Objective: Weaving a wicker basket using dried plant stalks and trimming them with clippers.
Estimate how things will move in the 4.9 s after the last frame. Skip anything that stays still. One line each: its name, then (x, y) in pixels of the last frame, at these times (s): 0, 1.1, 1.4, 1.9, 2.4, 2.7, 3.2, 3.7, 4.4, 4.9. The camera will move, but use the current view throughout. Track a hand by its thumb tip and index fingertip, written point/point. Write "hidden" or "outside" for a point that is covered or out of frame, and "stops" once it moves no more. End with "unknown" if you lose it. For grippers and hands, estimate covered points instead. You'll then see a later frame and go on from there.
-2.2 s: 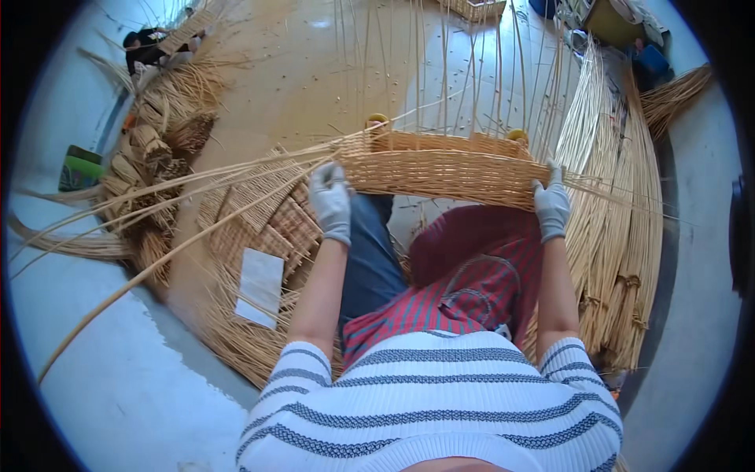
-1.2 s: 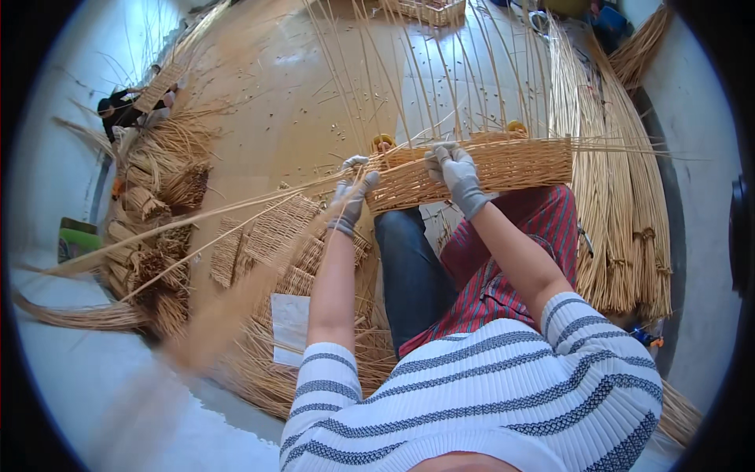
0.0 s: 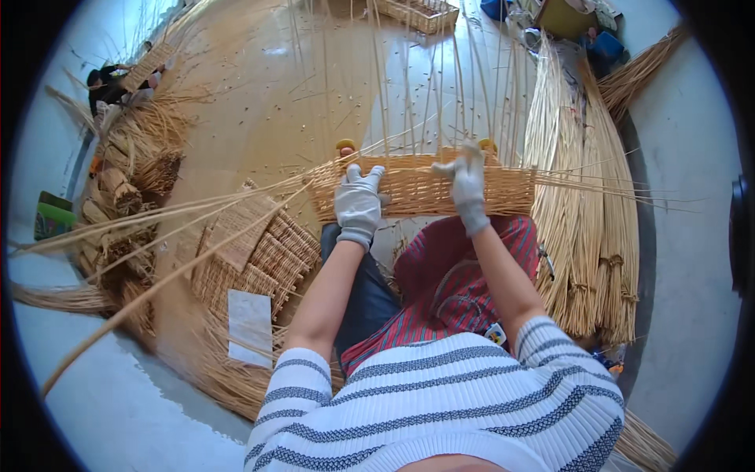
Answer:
left hand: (388, 193)/(382, 160) (502, 189)/(515, 166) (504, 199)/(520, 175) (486, 150)/(485, 138) (376, 196)/(382, 185) (327, 211)/(310, 183) (325, 211)/(312, 184) (332, 209)/(311, 190) (356, 173)/(352, 150) (397, 194)/(401, 158)
right hand: (449, 149)/(460, 128) (544, 157)/(549, 148) (572, 172)/(573, 154) (513, 170)/(531, 153) (529, 157)/(536, 155) (345, 137)/(359, 126) (334, 123)/(356, 119) (344, 130)/(342, 123) (380, 140)/(380, 126) (422, 128)/(422, 101)

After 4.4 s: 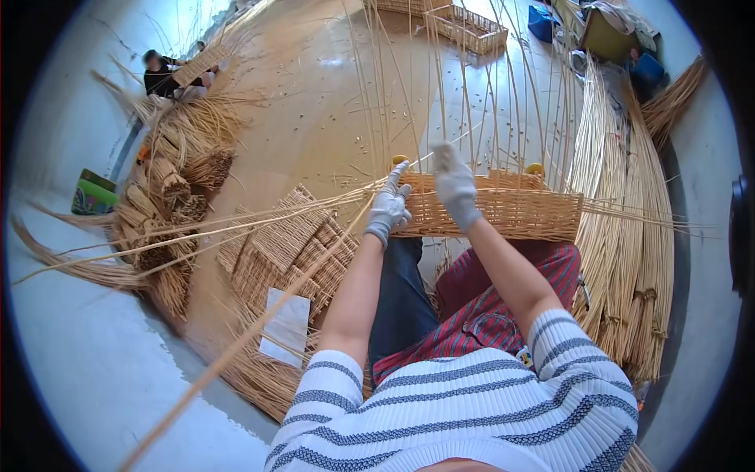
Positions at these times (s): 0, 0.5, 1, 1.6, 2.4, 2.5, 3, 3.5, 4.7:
unfinished wicker basket: (484, 206) (472, 207) stops
left hand: (409, 188)/(406, 166) (447, 212)/(453, 177) (481, 214)/(496, 183) (526, 217)/(537, 190) (541, 246)/(550, 224) (549, 225)/(554, 202) (550, 216)/(559, 191) (471, 207)/(466, 183) (351, 194)/(347, 198)
right hand: (434, 158)/(435, 144) (475, 149)/(475, 124) (520, 145)/(526, 123) (602, 195)/(606, 176) (584, 198)/(584, 197) (584, 198)/(584, 198) (587, 196)/(588, 188) (481, 183)/(501, 177) (405, 249)/(399, 240)

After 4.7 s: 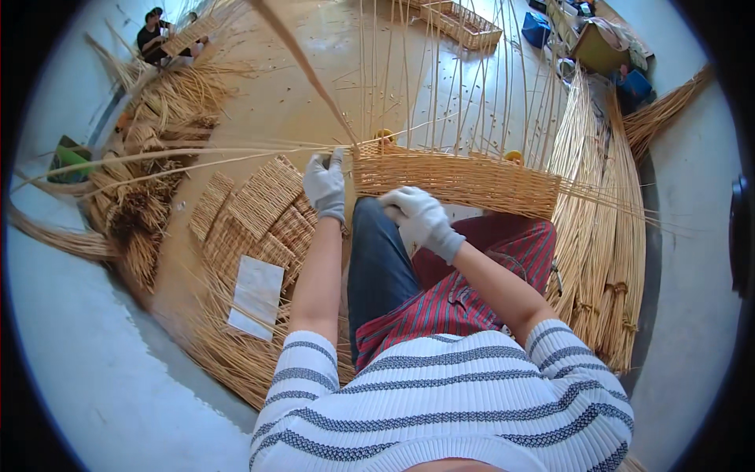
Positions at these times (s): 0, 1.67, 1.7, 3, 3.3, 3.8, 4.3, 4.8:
left hand: (340, 155)/(335, 160) (368, 147)/(355, 141) (369, 148)/(355, 143) (422, 151)/(408, 134) (453, 185)/(459, 154) (466, 142)/(450, 149) (485, 185)/(500, 163) (523, 193)/(538, 171)
right hand: (391, 211)/(385, 200) (402, 160)/(405, 155) (394, 157)/(398, 154) (483, 146)/(493, 129) (484, 113)/(490, 91) (530, 169)/(530, 163) (548, 148)/(557, 126) (563, 171)/(570, 172)

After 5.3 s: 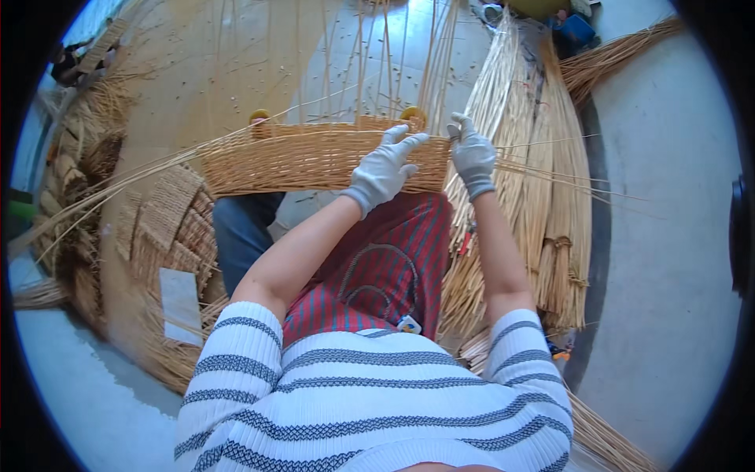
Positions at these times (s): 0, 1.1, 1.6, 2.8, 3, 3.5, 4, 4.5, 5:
left hand: (404, 167)/(416, 137) (337, 175)/(346, 141) (211, 150)/(210, 157) (298, 160)/(289, 120) (305, 166)/(302, 130) (350, 154)/(355, 121) (394, 157)/(400, 130) (207, 163)/(204, 171) (226, 161)/(212, 156)
right hand: (454, 135)/(456, 123) (341, 136)/(347, 124) (262, 186)/(252, 173) (320, 89)/(316, 68) (356, 97)/(371, 75) (428, 115)/(438, 102) (431, 111)/(438, 91) (195, 208)/(179, 195) (177, 206)/(165, 188)

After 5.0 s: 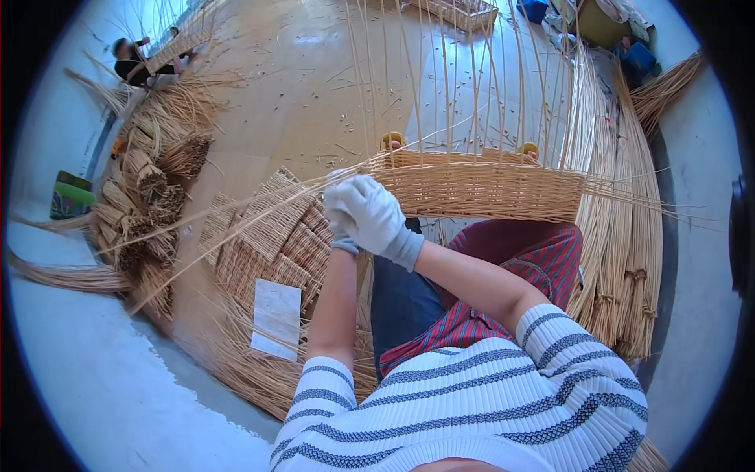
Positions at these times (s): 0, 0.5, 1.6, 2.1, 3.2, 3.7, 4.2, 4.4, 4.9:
left hand: (372, 181)/(355, 173) (365, 173)/(341, 158) (367, 164)/(350, 162) (433, 196)/(430, 162) (371, 189)/(360, 169) (368, 173)/(356, 172) (378, 183)/(365, 174) (382, 187)/(364, 177) (378, 182)/(369, 168)
right hand: (332, 221)/(322, 201) (327, 231)/(304, 221) (474, 164)/(475, 158) (458, 111)/(464, 82) (374, 117)/(403, 110) (377, 122)/(390, 132) (384, 106)/(381, 105) (395, 105)/(394, 100) (459, 158)/(452, 158)

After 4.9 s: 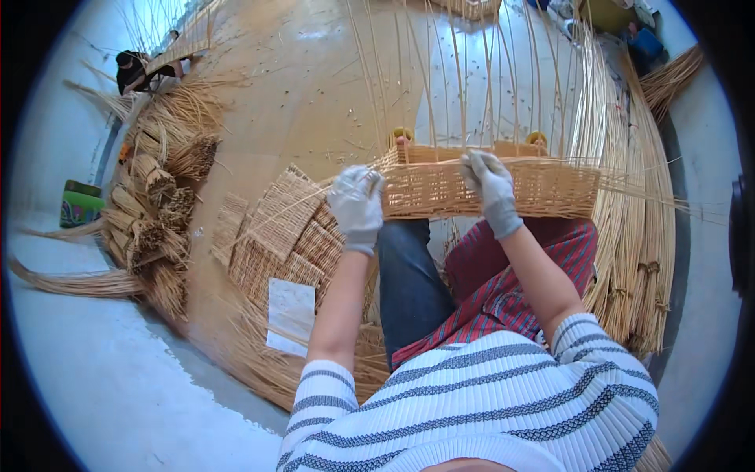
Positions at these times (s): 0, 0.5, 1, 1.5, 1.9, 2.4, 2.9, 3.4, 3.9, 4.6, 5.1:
small tape measure: (549, 339) (549, 339) (549, 339) (549, 339) (549, 339) (549, 339) (549, 339) (549, 339) (560, 330) (513, 276) (531, 248)
red-handled clippers: hidden hidden hidden hidden hidden hidden hidden (593, 270) (593, 270) (593, 270) (577, 261)
left hand: (388, 179)/(378, 166) (419, 160)/(414, 142) (469, 188)/(475, 153) (376, 177)/(377, 172) (370, 173)/(384, 167) (384, 167)/(383, 165) (413, 174)/(397, 161) (439, 182)/(440, 151) (565, 334)/(569, 299) (520, 250)/(524, 252) (528, 215)/(535, 221)
right hand: (470, 153)/(463, 152) (440, 104)/(451, 74) (511, 130)/(520, 104) (383, 203)/(364, 180) (357, 220)/(345, 214) (428, 140)/(424, 120) (472, 147)/(473, 128) (541, 264)/(538, 242) (549, 338)/(557, 319) (582, 247)/(584, 239) (572, 263)/(583, 248)

